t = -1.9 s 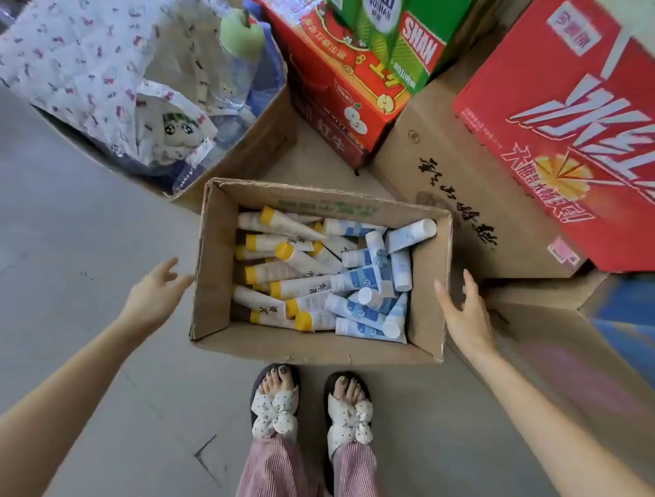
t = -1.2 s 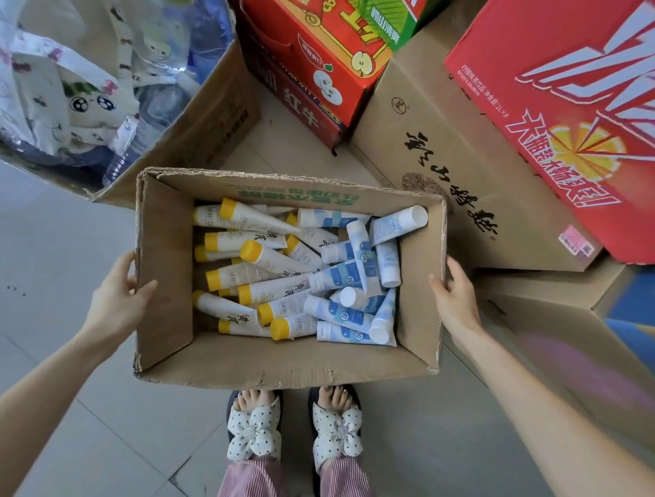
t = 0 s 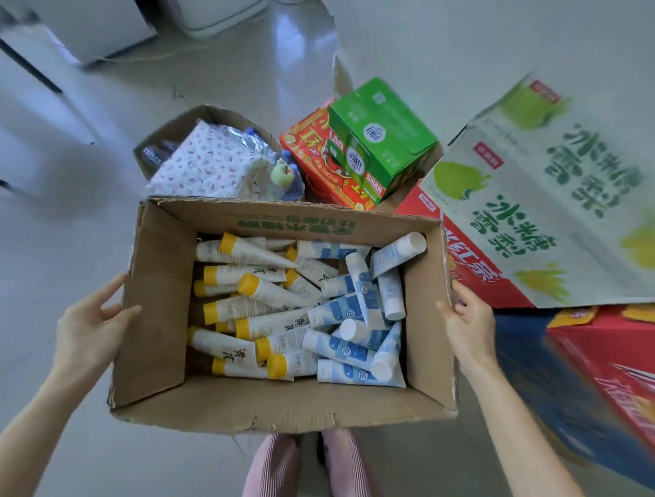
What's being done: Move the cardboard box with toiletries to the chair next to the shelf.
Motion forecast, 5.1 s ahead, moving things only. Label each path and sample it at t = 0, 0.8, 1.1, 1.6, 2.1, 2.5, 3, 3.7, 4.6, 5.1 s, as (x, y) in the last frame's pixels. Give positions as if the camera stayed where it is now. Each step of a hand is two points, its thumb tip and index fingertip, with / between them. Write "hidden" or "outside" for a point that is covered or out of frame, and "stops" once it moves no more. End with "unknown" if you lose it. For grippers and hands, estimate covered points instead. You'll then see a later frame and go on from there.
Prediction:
open cardboard box of toiletries: (287, 313) (39, 461) outside outside hidden hidden hidden hidden hidden hidden
left hand: (132, 310)/(123, 268) outside unknown
right hand: (438, 304)/(448, 281) (332, 251)/(335, 197) (286, 306)/(261, 251) outside unknown

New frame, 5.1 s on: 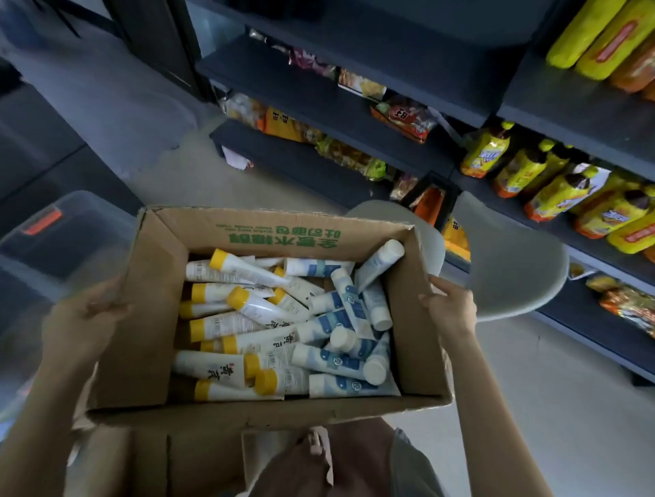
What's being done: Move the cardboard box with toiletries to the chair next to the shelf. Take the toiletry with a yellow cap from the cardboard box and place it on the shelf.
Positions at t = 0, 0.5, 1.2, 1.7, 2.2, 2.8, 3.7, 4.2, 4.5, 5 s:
open cardboard box of toiletries: (276, 320) (296, 193) (372, 193) (400, 227) (399, 232) stops
white tube with yellow cap: (259, 308) (259, 308) (259, 308) (259, 308) (259, 308) (259, 308) (259, 308) (380, 241) (379, 238) (408, 177)
right hand: (423, 294)/(425, 273) (409, 182)/(415, 171) (455, 221)/(464, 219) (479, 253)/(487, 251) (475, 263)/(484, 264) (443, 226)/(449, 241) (387, 209)/(383, 222) (391, 217)/(379, 230) (387, 214)/(380, 223) (404, 135)/(405, 141)

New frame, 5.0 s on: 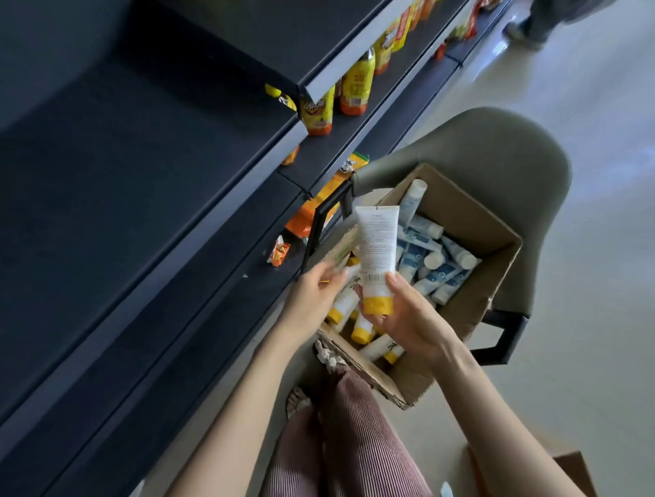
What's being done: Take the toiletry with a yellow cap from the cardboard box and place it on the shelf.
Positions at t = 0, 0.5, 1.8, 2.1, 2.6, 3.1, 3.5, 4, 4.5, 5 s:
white tube with yellow cap: (378, 259) (319, 269) (281, 277) (280, 272) (225, 267) outside hidden hidden hidden hidden
white tube with yellow cap: (353, 262) hidden (341, 278) (352, 280) (316, 276) outside hidden hidden hidden hidden
left hand: (347, 269)/(343, 259) (331, 266)/(325, 261) (291, 266)/(282, 248) (290, 261)/(291, 249) (211, 280)/(208, 259) unknown
right hand: (384, 270)/(363, 263) (313, 296)/(324, 270) (336, 270)/(351, 277) (347, 280)/(349, 277) (313, 285)/(313, 250) (58, 337)/outside unknown

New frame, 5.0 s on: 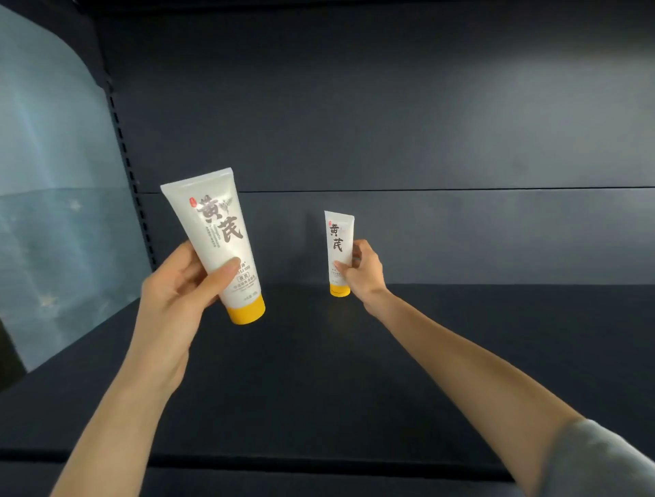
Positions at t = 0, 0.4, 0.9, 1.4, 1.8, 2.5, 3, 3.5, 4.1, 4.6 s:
white tube with yellow cap: (220, 246) (218, 266) (268, 255) (349, 237) (378, 246) (382, 249) (361, 252) stops
left hand: (234, 268)/(231, 229) (234, 287)/(226, 249) (279, 269)/(274, 241) (359, 252)/(354, 226) (383, 257)/(382, 233) (314, 338)/(289, 288) (282, 348)/(262, 297) (281, 338)/(266, 292) (301, 361)/(290, 305) (437, 417)/(396, 345)
right hand: (337, 262)/(345, 247) (328, 264)/(339, 252) (353, 238)/(361, 230) (362, 272)/(359, 225) (372, 287)/(381, 245) (372, 272)/(387, 253) (348, 275)/(369, 263) (370, 268)/(387, 251) (536, 348)/(545, 298) outside

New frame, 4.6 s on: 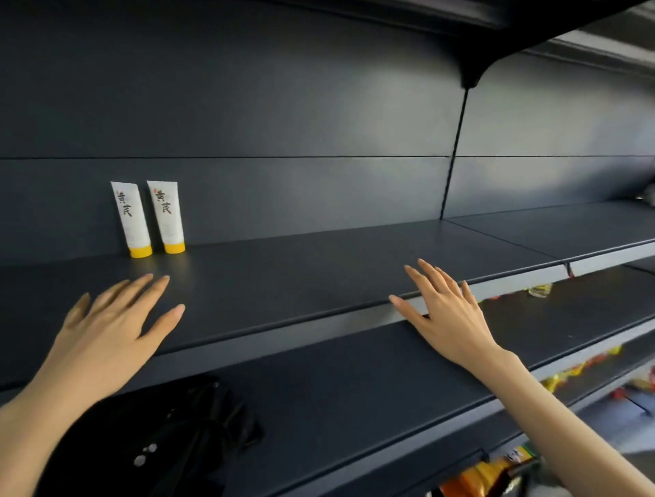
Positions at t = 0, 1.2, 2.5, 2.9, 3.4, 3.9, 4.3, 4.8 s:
white tube with yellow cap: hidden outside outside outside outside (518, 488) (500, 483) (489, 483)
left hand: (177, 308)/(165, 273) (464, 447)/(447, 416) outside/(500, 483) outside/(509, 493) outside outside/(518, 493) outside/(501, 487) outside/(491, 487)
right hand: (394, 298)/(406, 261) outside/(612, 494) outside outside outside outside outside outside

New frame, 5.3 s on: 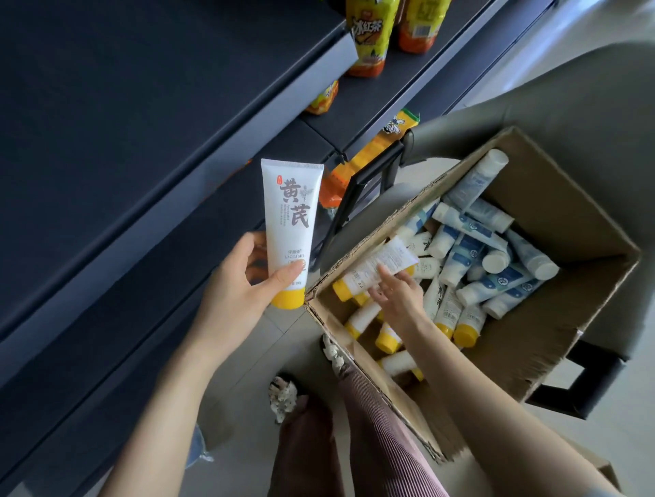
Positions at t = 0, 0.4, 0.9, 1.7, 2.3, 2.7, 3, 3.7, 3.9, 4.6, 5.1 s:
white tube with yellow cap: (291, 233) (204, 210) hidden hidden hidden hidden hidden hidden hidden hidden hidden
left hand: (301, 266)/(290, 243) (209, 275)/(199, 220) unknown
right hand: (376, 270)/(382, 267) (391, 252)/(376, 237) unknown

